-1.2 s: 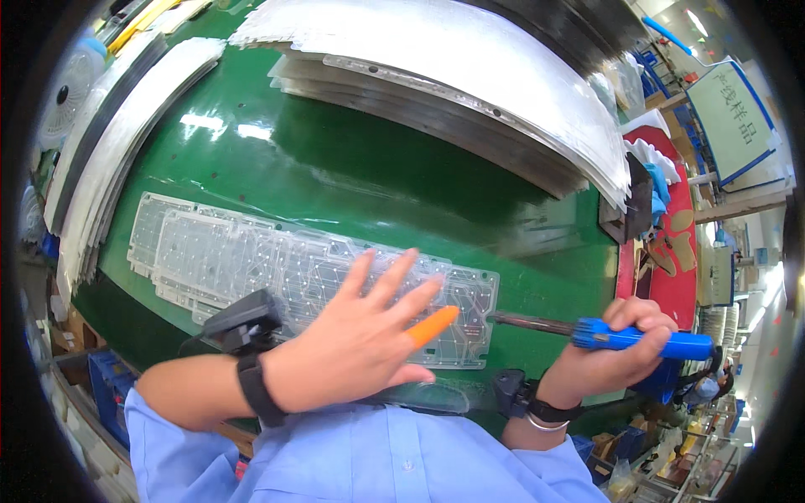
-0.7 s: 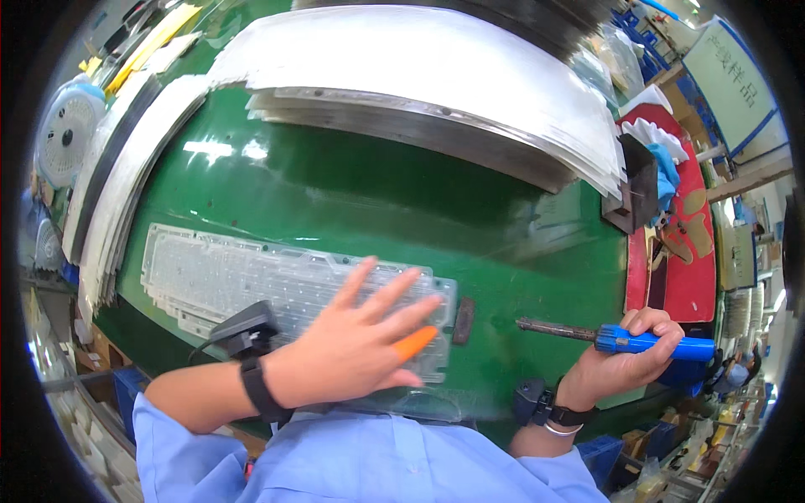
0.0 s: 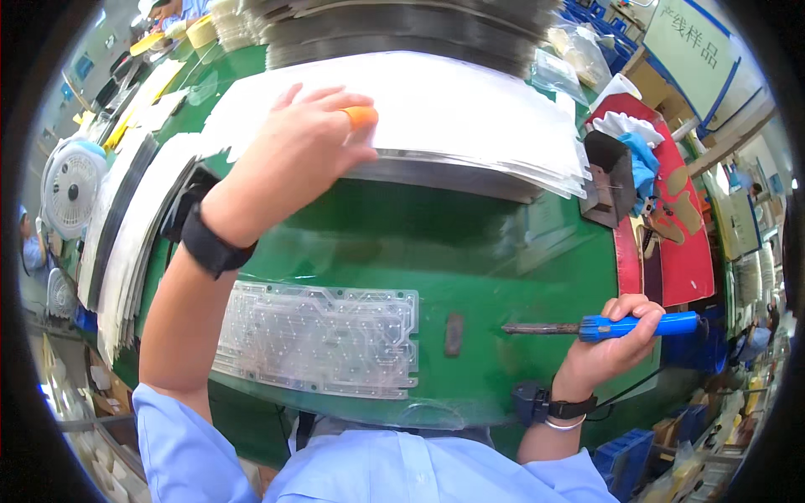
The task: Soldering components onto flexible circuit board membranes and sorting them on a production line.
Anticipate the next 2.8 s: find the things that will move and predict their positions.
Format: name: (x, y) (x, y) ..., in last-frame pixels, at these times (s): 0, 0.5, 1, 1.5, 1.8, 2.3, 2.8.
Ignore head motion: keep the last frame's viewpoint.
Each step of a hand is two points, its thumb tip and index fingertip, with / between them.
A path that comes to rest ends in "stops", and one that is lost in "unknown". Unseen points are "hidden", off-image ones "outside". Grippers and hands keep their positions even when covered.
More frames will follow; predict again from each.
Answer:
blue-handled soldering iron: (604, 328) (613, 326) (576, 347) (534, 343) (591, 336) (610, 330) (606, 330)
clear flexible circuit membrane: (400, 103) (353, 270) (330, 335) (331, 332) (332, 327) (316, 325) (283, 330)
left hand: (362, 163)/(368, 100) (306, 281)/(321, 250) (362, 418)/(352, 361) (365, 421)/(355, 362) (428, 392)/(437, 341) (430, 390)/(438, 345) (378, 401)/(392, 355)
right hand: (660, 311)/(636, 316) (667, 308)/(643, 315) (643, 332)/(615, 326) (563, 331)/(561, 320) (658, 319)/(630, 315) (669, 315)/(642, 318) (664, 315)/(640, 317)

